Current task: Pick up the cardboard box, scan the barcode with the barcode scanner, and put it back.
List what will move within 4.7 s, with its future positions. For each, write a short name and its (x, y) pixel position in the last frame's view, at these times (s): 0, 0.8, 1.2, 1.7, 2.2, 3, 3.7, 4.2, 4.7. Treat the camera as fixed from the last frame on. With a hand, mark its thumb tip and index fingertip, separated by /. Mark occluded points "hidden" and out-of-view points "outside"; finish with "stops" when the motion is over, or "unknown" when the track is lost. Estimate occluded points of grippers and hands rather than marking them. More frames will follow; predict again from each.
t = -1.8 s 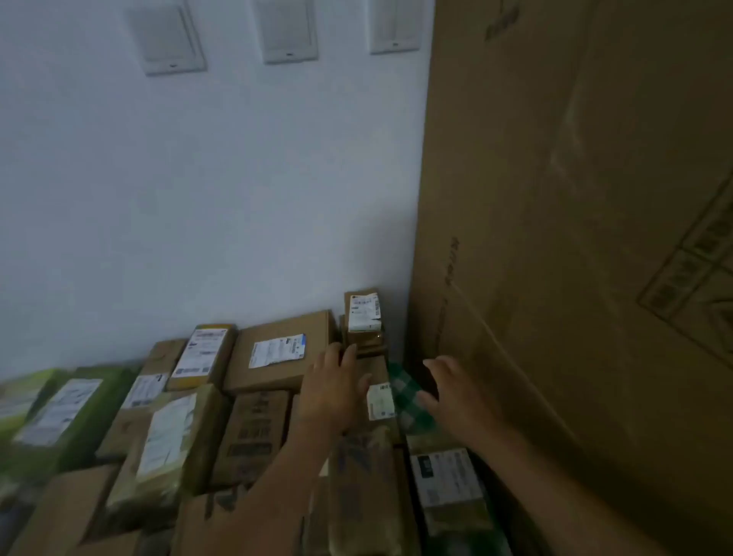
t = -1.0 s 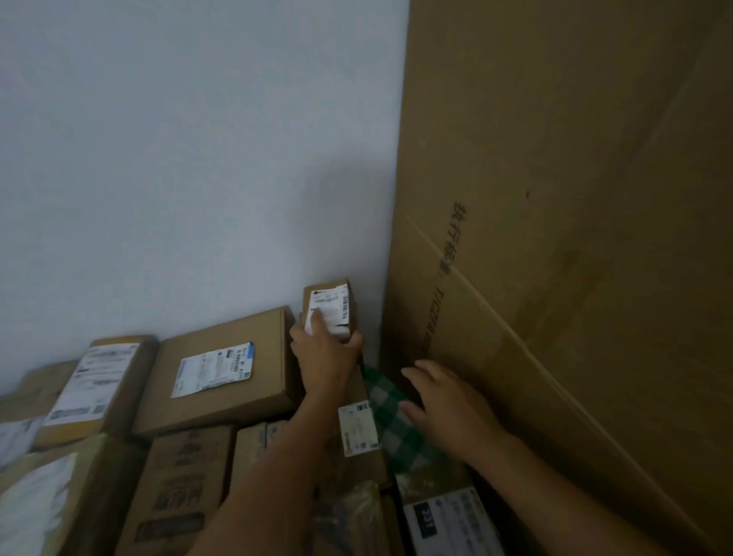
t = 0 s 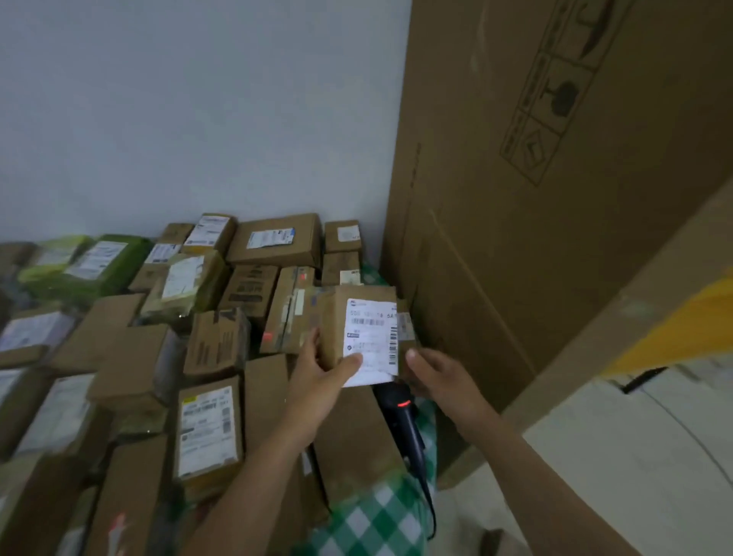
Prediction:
small cardboard box with large white label: (364, 335) (319, 380) (281, 339) (238, 287) (244, 271) (270, 274) (280, 264) (281, 275) (281, 275)
black handheld barcode scanner: (397, 410) (411, 394) (413, 373) (368, 279) (360, 276) (374, 217) (361, 220) (395, 224) (391, 232)
small cardboard box with label folded over its edge: (342, 236) (342, 236) (342, 236) (342, 236) (342, 236) (342, 236) (342, 236) (342, 236) (342, 220)
left hand: (362, 355)/(332, 322) (320, 402)/(301, 379) (276, 376)/(252, 351) (237, 312)/(205, 289) (256, 300)/(223, 281) (274, 288)/(257, 286) (278, 261)/(271, 255) (360, 242)/(340, 233) (364, 233)/(332, 229)
right hand: (405, 354)/(396, 356) (408, 438)/(411, 427) (405, 414)/(412, 407) (345, 301)/(359, 322) (347, 299)/(363, 315) (363, 235)/(374, 244) (352, 229)/(358, 235) (382, 231)/(388, 236) (379, 237)/(385, 242)

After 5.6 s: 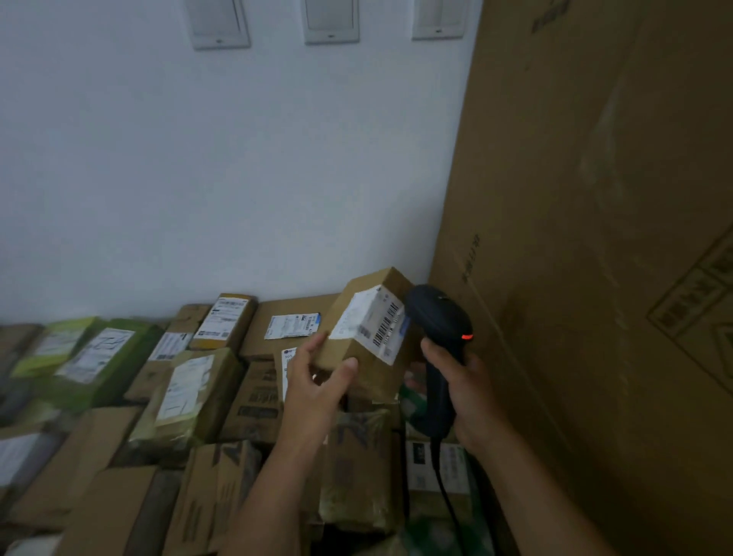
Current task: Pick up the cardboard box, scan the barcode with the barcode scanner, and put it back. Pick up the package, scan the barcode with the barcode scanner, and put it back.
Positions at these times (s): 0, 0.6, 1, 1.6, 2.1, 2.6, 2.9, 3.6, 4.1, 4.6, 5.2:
small cardboard box with large white label: (287, 373) (287, 373) (287, 373) (287, 373) (287, 373) (287, 373) (287, 373) (308, 351) (377, 294) (373, 308) (373, 308)
black handheld barcode scanner: (442, 332) (404, 385) (388, 389) (393, 367) (441, 296) (436, 313) (436, 318) (404, 319) (442, 326) (439, 341) (443, 352)
small cardboard box with label folded over its edge: (366, 330) (284, 356) (273, 360) (291, 353) (364, 317) (373, 304) (376, 319) (386, 335) stops
left hand: (359, 362)/(330, 330) (273, 381)/(222, 352) (258, 386)/(208, 351) (276, 374)/(228, 343) (366, 332)/(330, 307) (396, 324)/(362, 309) (382, 334)/(368, 326) (332, 364)/(287, 342) (396, 305)/(373, 292) (391, 361)/(363, 339) (406, 394)/(352, 354)
right hand: (417, 343)/(412, 333) (389, 409)/(403, 423) (379, 415)/(396, 428) (382, 393)/(394, 402) (423, 309)/(430, 327) (422, 323)/(429, 338) (422, 329)/(428, 340) (391, 332)/(398, 344) (429, 337)/(436, 351) (424, 353)/(431, 365) (428, 363)/(433, 375)

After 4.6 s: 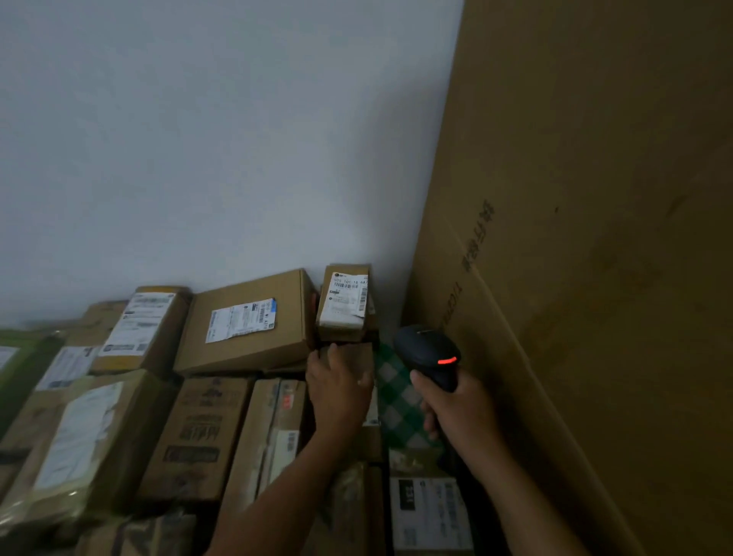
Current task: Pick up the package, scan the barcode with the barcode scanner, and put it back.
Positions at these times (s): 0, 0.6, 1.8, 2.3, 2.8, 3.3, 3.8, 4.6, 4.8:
black handheld barcode scanner: (432, 357) (438, 374) (365, 527) (347, 539) (405, 420) (379, 388) (434, 378) (440, 383) (454, 375)
long flat cardboard box with small label: (359, 399) (352, 390) (190, 483) (165, 501) (205, 472) (239, 434) (260, 442) stops
white plastic mailer package: hidden hidden (348, 395) (348, 395) (348, 395) (348, 395) (348, 395) (370, 394) (376, 387)
left hand: (369, 370)/(331, 342) (388, 416)/(317, 365) (156, 465)/(134, 442) (151, 461)/(131, 434) (189, 437)/(170, 433) (227, 450)/(197, 434) (368, 385)/(353, 358) (384, 415)/(350, 357) (378, 396)/(350, 352)
right hand: (411, 374)/(421, 393) (417, 393)/(425, 408) outside outside (384, 455)/(403, 490) (364, 415)/(380, 440) (412, 395)/(421, 417) (418, 400)/(427, 418) (427, 393)/(428, 398)

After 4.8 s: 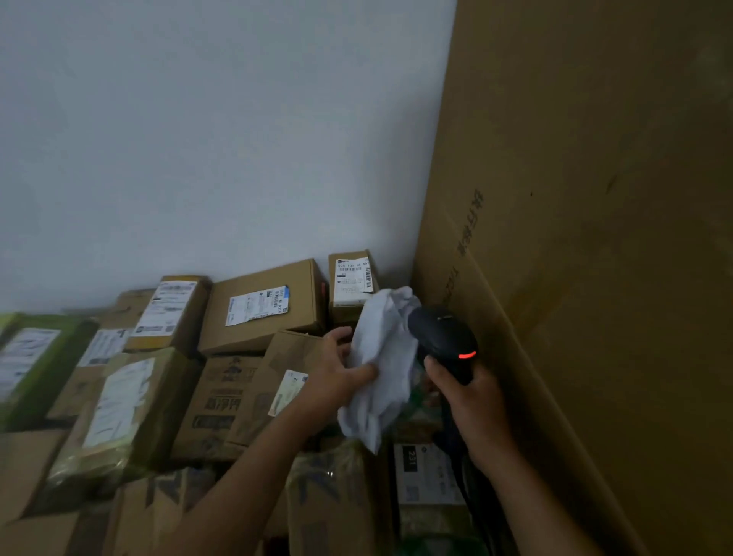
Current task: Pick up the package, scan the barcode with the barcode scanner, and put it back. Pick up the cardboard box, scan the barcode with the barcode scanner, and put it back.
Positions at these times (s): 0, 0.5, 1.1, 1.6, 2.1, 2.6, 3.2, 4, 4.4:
black handheld barcode scanner: (448, 343) (413, 369) (405, 436) (385, 451) (382, 418) (435, 367) (440, 352) (414, 360) (440, 356)
long flat cardboard box with small label: (277, 387) (277, 387) (277, 387) (277, 387) (277, 387) (277, 387) (277, 387) (279, 384) (357, 364)
white plastic mailer package: (381, 365) (353, 396) (250, 404) (242, 416) (269, 420) (368, 404) (372, 366) (353, 381) (353, 381)
left hand: (382, 365)/(357, 329) (385, 424)/(361, 386) (247, 436)/(228, 406) (241, 446)/(220, 416) (272, 441)/(251, 413) (379, 409)/(349, 355) (395, 373)/(345, 353) (316, 397)/(262, 360) (380, 371)/(347, 344)
right hand: (424, 359)/(426, 364) (387, 391)/(389, 374) (381, 463)/(394, 488) (364, 486)/(380, 508) (356, 456)/(359, 456) (413, 390)/(401, 369) (422, 363)/(426, 376) (395, 375)/(400, 388) (419, 369)/(424, 385)

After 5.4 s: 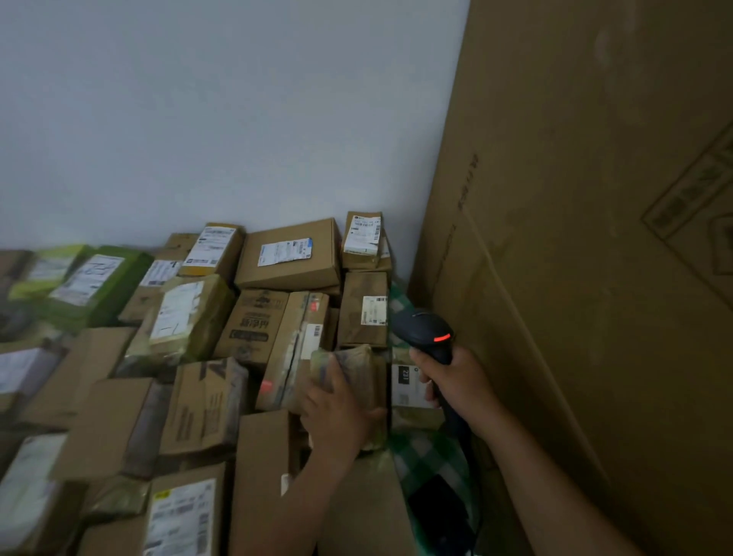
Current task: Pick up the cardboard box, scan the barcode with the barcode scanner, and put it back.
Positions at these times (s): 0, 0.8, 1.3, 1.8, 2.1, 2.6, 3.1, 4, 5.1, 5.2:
black handheld barcode scanner: (426, 336) (424, 353) (416, 382) (401, 381) (404, 367) (408, 333) (425, 347) (438, 369) (433, 365) (418, 370)
yellow-taped cardboard box with blue print: (347, 390) (352, 368) (274, 358) (278, 358) (268, 359) (281, 325) (280, 338) stops
plain cardboard box with clear tape and shipping label: hidden (355, 408) (355, 408) (355, 408) (355, 408) (355, 408) (355, 408) (356, 395) (367, 391) (345, 376)
left hand: (388, 403)/(328, 355) (345, 385)/(322, 357) (283, 393)/(236, 367) (286, 392)/(236, 365) (285, 379)/(220, 356) (302, 347)/(260, 305) (348, 388)/(338, 351) (379, 428)/(327, 380) (361, 429)/(347, 382) (369, 421)/(337, 377)
right hand: (410, 350)/(417, 364) (399, 374)/(399, 360) (401, 395)/(412, 437) (387, 400)/(399, 429) (390, 382)/(402, 414) (395, 348)/(405, 374) (409, 359)/(418, 379) (420, 383)/(428, 403) (417, 378)/(405, 380) (405, 387)/(392, 384)

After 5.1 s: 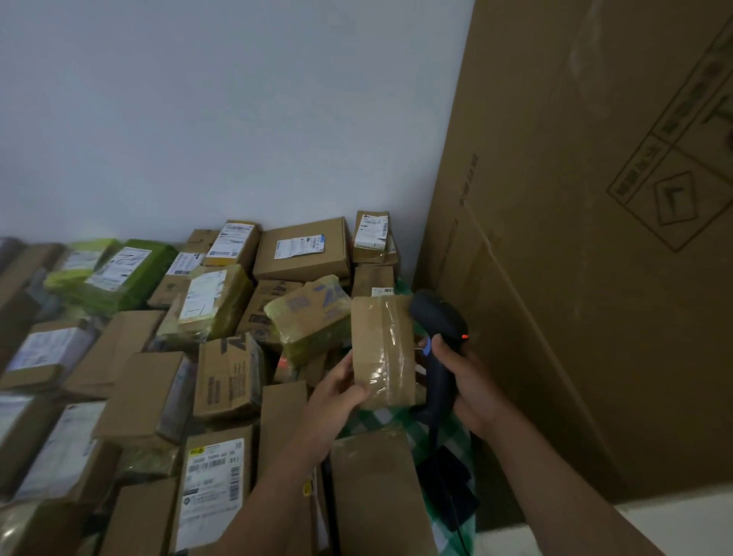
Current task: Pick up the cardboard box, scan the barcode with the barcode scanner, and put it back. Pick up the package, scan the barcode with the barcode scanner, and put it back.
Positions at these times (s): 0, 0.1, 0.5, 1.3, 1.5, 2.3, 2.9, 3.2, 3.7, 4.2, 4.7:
black handheld barcode scanner: (441, 329) (428, 332) (410, 339) (397, 339) (399, 344) (405, 348) (426, 301) (411, 298) (450, 312) (479, 370) (456, 363)
plain cardboard box with clear tape and shipping label: (384, 351) (364, 341) (343, 329) (309, 332) (293, 315) (290, 311) (295, 269) (300, 278) (310, 276) stops
left hand: (378, 386)/(363, 350) (385, 378)/(354, 347) (387, 371)/(327, 332) (287, 336)/(259, 318) (278, 329)/(245, 313) (290, 346)/(258, 328) (300, 318)/(259, 271) (301, 324)/(286, 281) (338, 323)/(329, 286) (439, 396)/(422, 346) (417, 395)/(413, 355)
right hand: (428, 338)/(416, 344) (418, 344)/(405, 347) (399, 350)/(391, 355) (390, 363)/(395, 356) (391, 366)/(399, 369) (396, 364)/(406, 383) (413, 312)/(420, 333) (400, 313)/(407, 332) (433, 323)/(441, 349) (460, 378)/(463, 396) (441, 369)/(437, 374)

